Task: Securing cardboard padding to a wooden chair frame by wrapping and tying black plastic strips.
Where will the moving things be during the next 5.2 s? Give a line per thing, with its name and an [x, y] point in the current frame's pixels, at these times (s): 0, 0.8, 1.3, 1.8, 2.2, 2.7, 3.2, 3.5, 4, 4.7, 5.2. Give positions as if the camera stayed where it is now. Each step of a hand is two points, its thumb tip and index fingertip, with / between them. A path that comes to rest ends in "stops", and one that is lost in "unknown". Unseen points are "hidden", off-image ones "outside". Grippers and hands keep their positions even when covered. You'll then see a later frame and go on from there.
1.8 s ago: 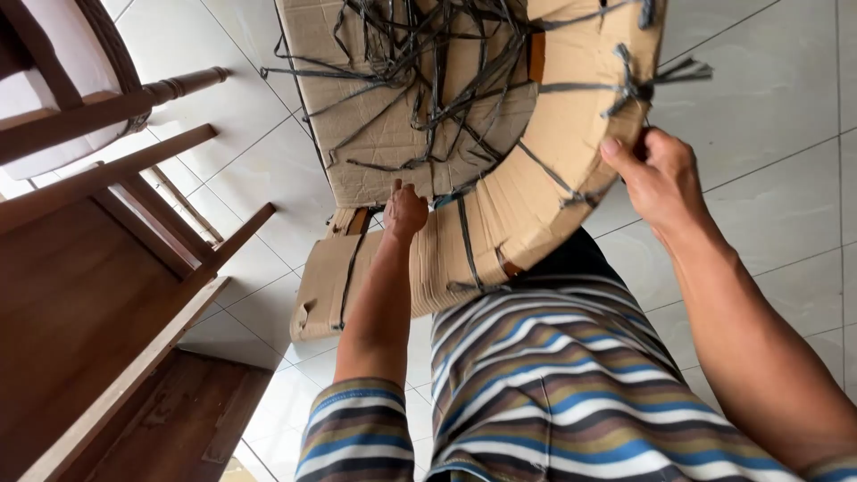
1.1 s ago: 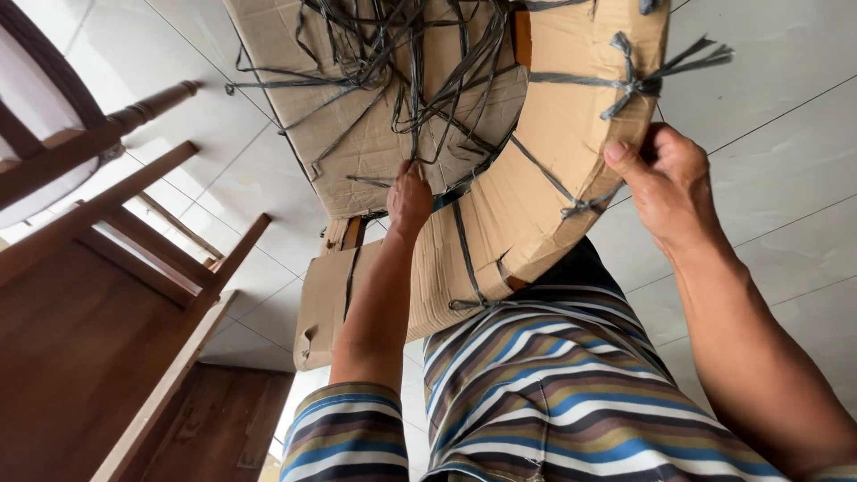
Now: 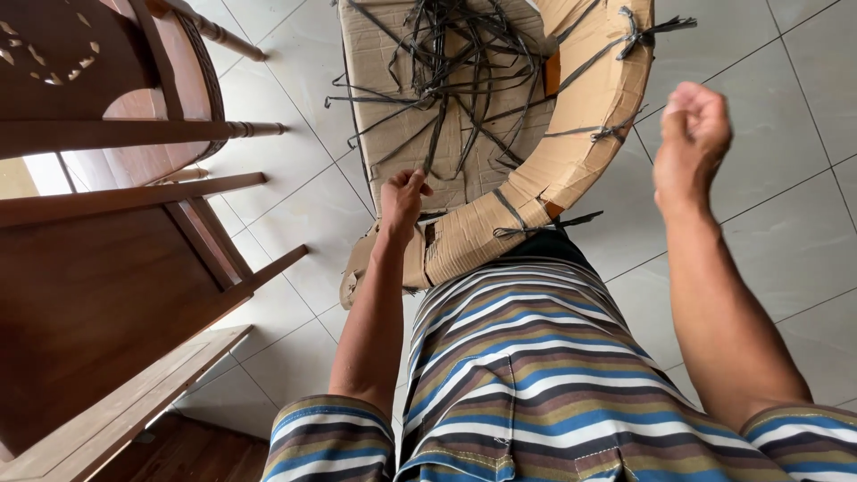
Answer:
black plastic strip: [437, 131] [510, 228] [579, 267] [547, 303] [537, 298] [515, 274] [490, 252] [472, 236] [439, 208] [448, 235] [463, 242]
left hand: [421, 170]/[427, 176] [389, 241]/[375, 253] [418, 245]/[405, 261] [519, 300]/[522, 298] [484, 273]/[481, 277] [428, 217]/[431, 216] [459, 209]/[453, 221] [461, 204]/[463, 212] [438, 180]/[446, 192] [466, 268]/[467, 271] [475, 270]/[455, 276]
right hand: [675, 104]/[682, 91] [607, 195]/[604, 197] [713, 269]/[702, 264] [544, 309]/[538, 322] [573, 310]/[566, 313] [515, 282]/[515, 286] [469, 277]/[467, 284] [467, 279]/[469, 283] [481, 269]/[480, 294] [471, 270]/[471, 275] [529, 255]/[531, 243]

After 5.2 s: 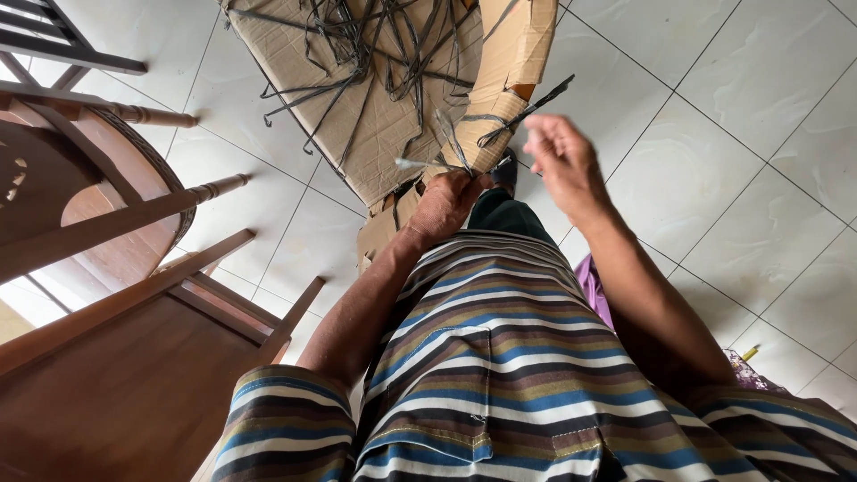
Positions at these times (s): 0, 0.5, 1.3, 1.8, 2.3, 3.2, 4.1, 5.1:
black plastic strip: [462, 161] [468, 164] [504, 176] [470, 160] [465, 156] [463, 179] [484, 187] [470, 157]
left hand: [488, 181]/[471, 201] [490, 173]/[478, 194] [473, 174]/[472, 175] [473, 165]/[461, 177] [473, 148]/[465, 169] [470, 192]/[461, 174] [458, 159]/[464, 169] [482, 168]/[483, 168]
right hand: [535, 129]/[530, 120] [502, 170]/[504, 173] [563, 171]/[569, 173] [485, 174]/[485, 165] [474, 176]/[481, 171] [470, 184]/[472, 186] [542, 204]/[537, 216] [485, 161]/[475, 159]

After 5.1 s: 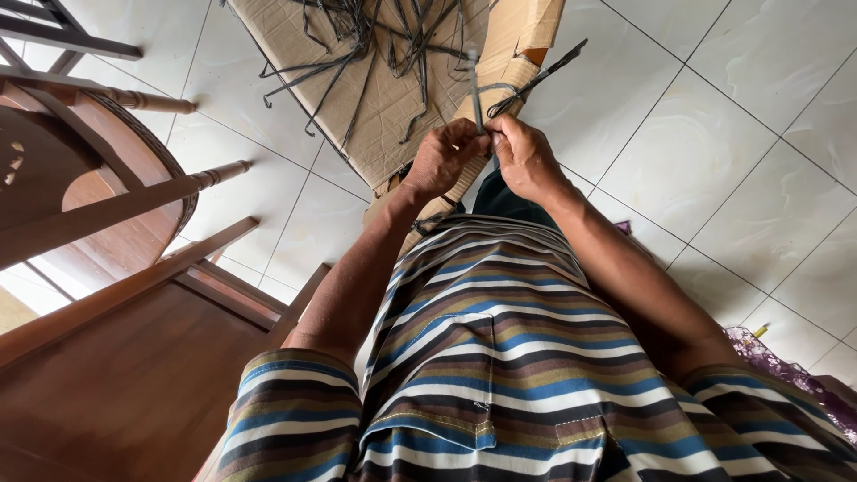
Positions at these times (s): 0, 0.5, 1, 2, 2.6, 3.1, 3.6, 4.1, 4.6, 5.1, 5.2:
black plastic strip: [479, 127] [487, 134] [481, 143] [479, 150] stops
black plastic strip: hidden hidden hidden hidden hidden hidden hidden hidden [432, 34] outside outside
left hand: [492, 139]/[493, 140] [484, 152]/[476, 122] [482, 146]/[475, 137] [459, 156]/[457, 157] [468, 242]/[477, 249] [375, 188]/[388, 176] [335, 143]/[342, 137] [418, 82]/[418, 82] [432, 74]/[417, 58] [418, 34]/[418, 39] [414, 26]/[413, 33]
right hand: [495, 131]/[485, 129] [489, 131]/[494, 128] [476, 147]/[480, 149] [503, 144]/[508, 150] [564, 187]/[562, 190] [552, 194]/[555, 194] outside outside outside outside outside

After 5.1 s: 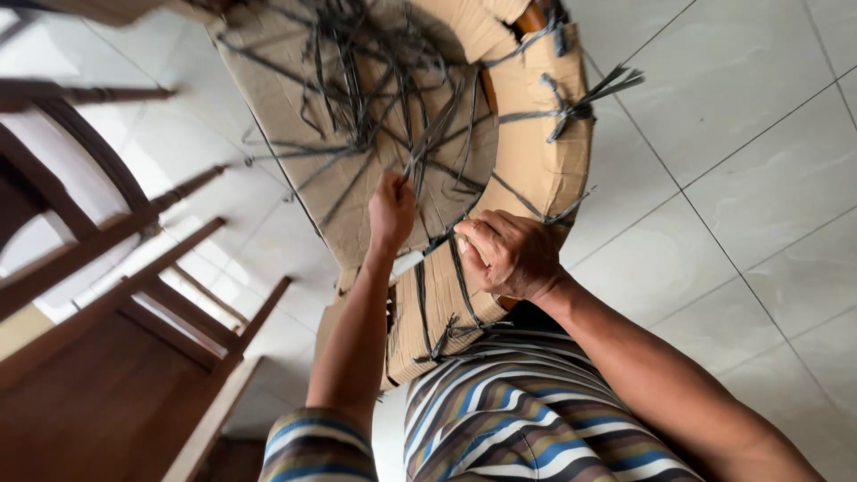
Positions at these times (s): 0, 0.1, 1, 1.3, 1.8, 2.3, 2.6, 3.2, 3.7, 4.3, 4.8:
black plastic strip: [428, 141] [424, 152] [282, 288] [338, 312] [317, 403] [212, 478] [281, 428] [461, 412] [590, 352] [587, 251] [531, 229]
left hand: [408, 188]/[407, 189] [400, 200]/[400, 200] [262, 348]/[266, 335] [257, 334]/[280, 294] [317, 426]/[327, 408] outside outside [460, 449]/[468, 428] [454, 293]/[462, 283] [464, 232]/[462, 223] [455, 220]/[455, 220]
right hand: [466, 240]/[460, 227] [467, 243]/[459, 226] [350, 322]/[357, 309] [357, 334]/[363, 345] [324, 428]/[308, 372] [435, 430]/[451, 412] [626, 341]/[643, 352] [459, 427]/[451, 400] [663, 314]/[654, 313] [578, 254]/[571, 251] [499, 213]/[490, 214]

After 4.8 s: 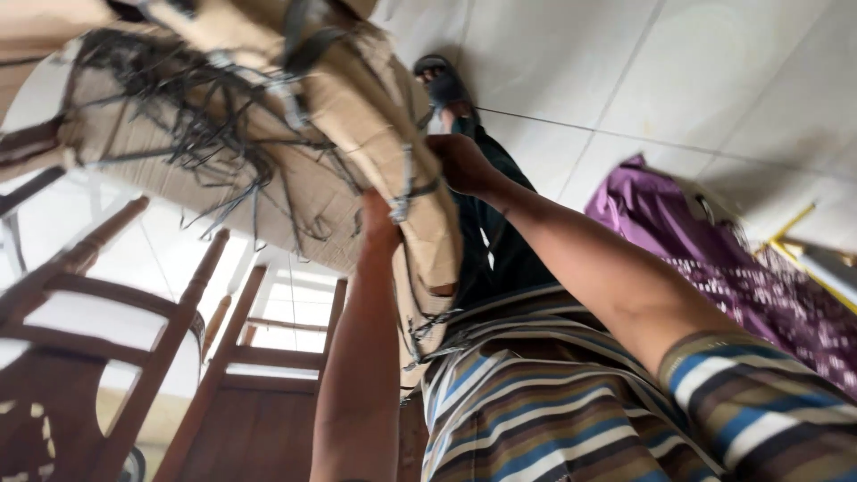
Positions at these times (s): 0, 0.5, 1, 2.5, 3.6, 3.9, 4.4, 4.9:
black plastic strip: [472, 148] [381, 170] [458, 205] [396, 258] [406, 227] [415, 234] [415, 264] [424, 247]
left hand: [393, 183]/[399, 178] [349, 165]/[365, 166] [356, 239]/[371, 228] [409, 273]/[426, 261] [419, 213]/[422, 206] [406, 191]/[413, 198] [363, 269]/[347, 245] [435, 252]/[424, 251]
right hand: [427, 151]/[419, 159] [456, 161]/[460, 176] [491, 194]/[498, 195] [412, 271]/[421, 275] [436, 268]/[413, 242] [433, 273]/[413, 268] [429, 272]/[433, 262] [427, 264]/[438, 255]

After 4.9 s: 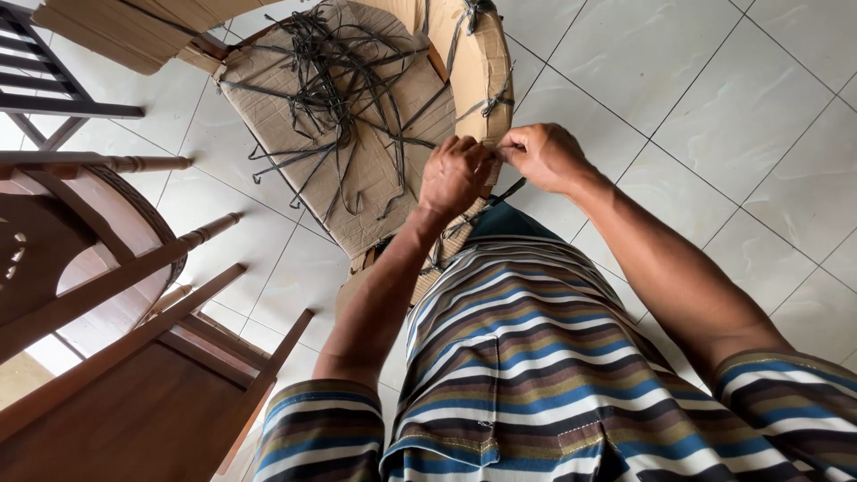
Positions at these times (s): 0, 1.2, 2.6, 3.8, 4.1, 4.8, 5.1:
black plastic strip: [491, 151] [504, 131] [493, 140] stops
left hand: [492, 164]/[485, 164] [505, 146]/[504, 139] [486, 152]/[485, 121] [460, 166]/[449, 140] [384, 260]/[381, 254] [366, 295]/[362, 293] [330, 305]/[340, 305]
right hand: [495, 152]/[500, 156] [524, 107]/[511, 99] [495, 146]/[493, 144] [544, 140]/[541, 137] [594, 228]/[593, 231] [559, 253]/[563, 246] [574, 210]/[565, 203]

